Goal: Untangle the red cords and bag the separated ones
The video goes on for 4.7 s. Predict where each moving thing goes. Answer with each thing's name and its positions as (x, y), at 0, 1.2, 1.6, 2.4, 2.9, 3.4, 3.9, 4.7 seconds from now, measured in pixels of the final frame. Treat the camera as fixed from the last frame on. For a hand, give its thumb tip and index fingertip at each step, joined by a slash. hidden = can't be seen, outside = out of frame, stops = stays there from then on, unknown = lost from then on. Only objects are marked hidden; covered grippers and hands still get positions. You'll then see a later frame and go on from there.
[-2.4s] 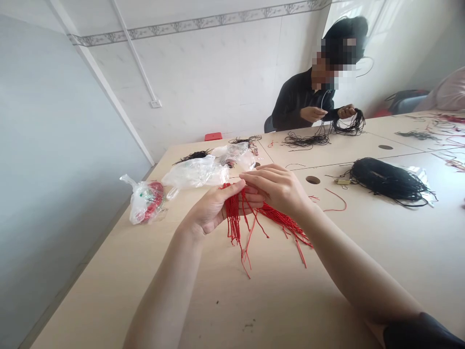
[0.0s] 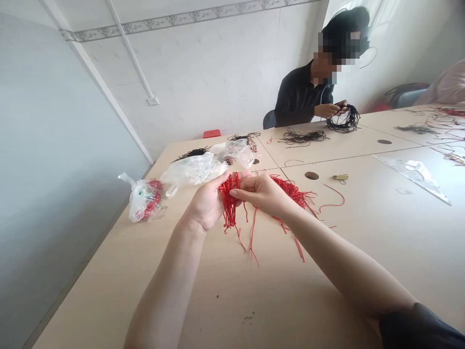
small bunch of red cords: (229, 198) (235, 203) (232, 204) (190, 189) (187, 187) (187, 227) (191, 236) (206, 235)
left hand: (230, 169)/(248, 169) (243, 175)/(252, 174) (240, 174)/(250, 173) (176, 163)/(184, 149) (172, 162)/(180, 148) (171, 207)/(174, 187) (174, 211)/(182, 195) (188, 219)/(193, 203)
right hand: (231, 192)/(244, 203) (231, 195)/(248, 205) (233, 188)/(247, 206) (258, 184)/(248, 178) (263, 185)/(264, 192) (261, 201)/(259, 206) (260, 206)/(262, 199) (274, 198)/(272, 197)

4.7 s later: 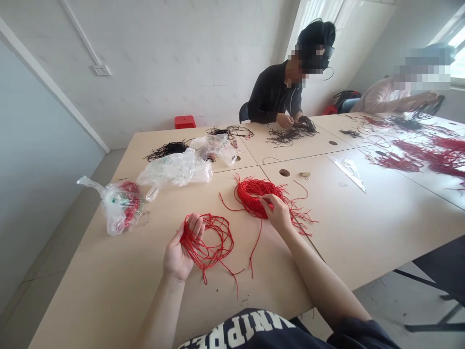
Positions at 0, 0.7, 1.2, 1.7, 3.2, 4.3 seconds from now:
small bunch of red cords: (206, 242) (205, 242) (205, 240) (206, 240) (230, 207) (206, 199)
single red cord: hidden hidden hidden (271, 177) (236, 192) (229, 202)
left hand: (184, 228)/(190, 213) (182, 231)/(184, 215) (180, 229)/(186, 215) (180, 230)/(187, 216) (223, 185)/(236, 182) (200, 175)/(204, 170)
right hand: (264, 201)/(261, 200) (254, 206)/(251, 200) (262, 204)/(258, 205) (280, 172)/(276, 177) (239, 184)/(238, 189) (238, 214)/(237, 219)

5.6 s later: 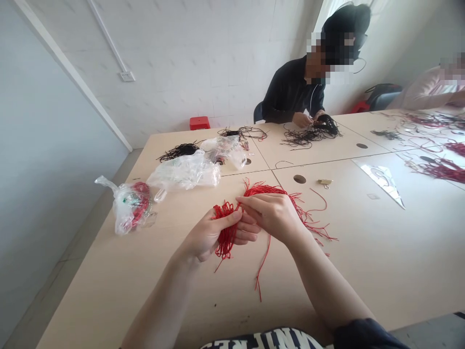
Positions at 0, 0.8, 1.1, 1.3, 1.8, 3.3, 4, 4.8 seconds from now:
small bunch of red cords: (226, 228) (217, 215) (206, 196) (203, 192) (190, 194) (196, 193) (205, 191) (228, 193)
single red cord: hidden hidden hidden hidden hidden hidden (270, 160) (246, 174)
left hand: (244, 212)/(254, 221) (214, 187)/(226, 182) (195, 169)/(200, 155) (186, 167)/(196, 152) (170, 172)/(181, 157) (178, 172)/(178, 157) (193, 171)/(194, 150) (224, 167)/(232, 161)
right hand: (248, 205)/(239, 203) (260, 202)/(263, 204) (274, 195)/(274, 195) (277, 193)/(279, 195) (265, 183)/(268, 190) (262, 216)/(263, 208) (287, 157)/(282, 150) (256, 166)/(252, 172)

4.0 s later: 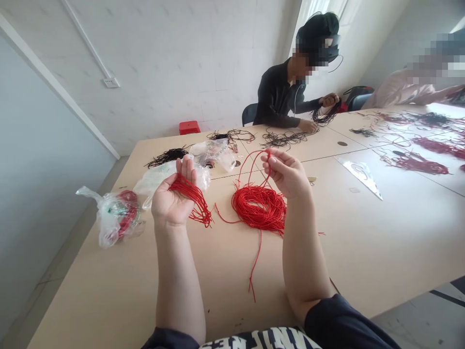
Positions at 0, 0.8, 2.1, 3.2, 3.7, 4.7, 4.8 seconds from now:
small bunch of red cords: (192, 197) (213, 198) (190, 200) (214, 203) (209, 202) (202, 196) (202, 196)
single red cord: (253, 163) (230, 177) (213, 191) hidden hidden hidden hidden
left hand: (178, 177)/(178, 157) (208, 171)/(216, 166) (180, 174)/(186, 162) (223, 184)/(235, 184) (216, 182)/(229, 185) (193, 170)/(205, 158) (194, 170)/(205, 158)
right hand: (268, 159)/(264, 153) (238, 169)/(235, 175) (240, 205)/(237, 207) (235, 183)/(221, 180) (237, 185)/(235, 192) (214, 206)/(220, 204) (212, 210)/(216, 210)

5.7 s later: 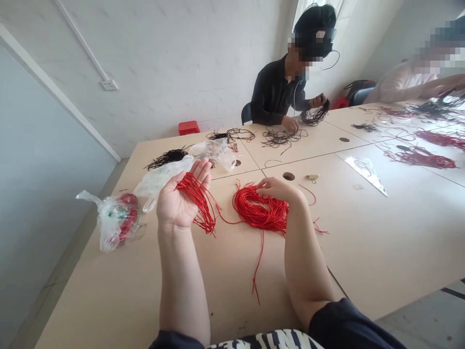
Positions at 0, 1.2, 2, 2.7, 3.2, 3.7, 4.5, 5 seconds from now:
small bunch of red cords: (197, 199) (196, 197) (223, 202) (208, 190) (205, 185) (200, 187) (204, 192) (216, 191)
left hand: (186, 174)/(198, 160) (186, 173)/(194, 158) (239, 189)/(242, 189) (226, 172)/(229, 185) (226, 172)/(231, 181) (227, 175)/(234, 175) (221, 167)/(230, 171) (237, 177)/(237, 176)
right hand: (259, 193)/(258, 192) (251, 183)/(251, 184) (246, 174)/(243, 179) (244, 176)/(241, 174) (234, 174)/(235, 175) (234, 176)/(228, 175) (253, 167)/(249, 170) (247, 174)/(234, 168)

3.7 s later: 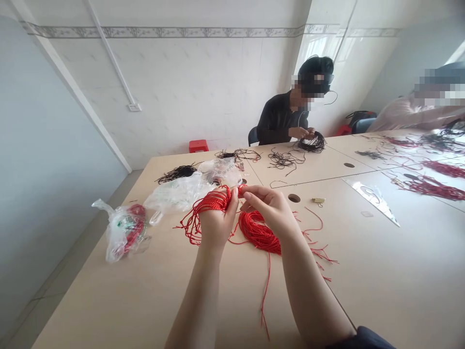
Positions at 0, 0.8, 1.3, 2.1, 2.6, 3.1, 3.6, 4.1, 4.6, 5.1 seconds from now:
small bunch of red cords: (214, 203) (217, 207) (228, 207) (230, 211) (228, 209) (232, 215) (227, 207) (230, 208) (224, 206) (225, 208)
left hand: (239, 193)/(245, 194) (234, 186)/(241, 190) (248, 196)/(248, 194) (245, 196)/(246, 202) (245, 192)/(246, 197) (249, 197)/(253, 198) (238, 187)/(240, 186) (241, 190)/(244, 187) (243, 189)/(242, 191) (245, 197)/(245, 199)
right hand: (245, 195)/(239, 193) (263, 188)/(259, 190) (257, 194)/(245, 187) (254, 196)/(243, 187) (250, 195)/(241, 195) (255, 196)/(245, 192) (239, 196)/(235, 200) (245, 201)/(241, 205) (256, 191)/(246, 185) (251, 201)/(237, 198)

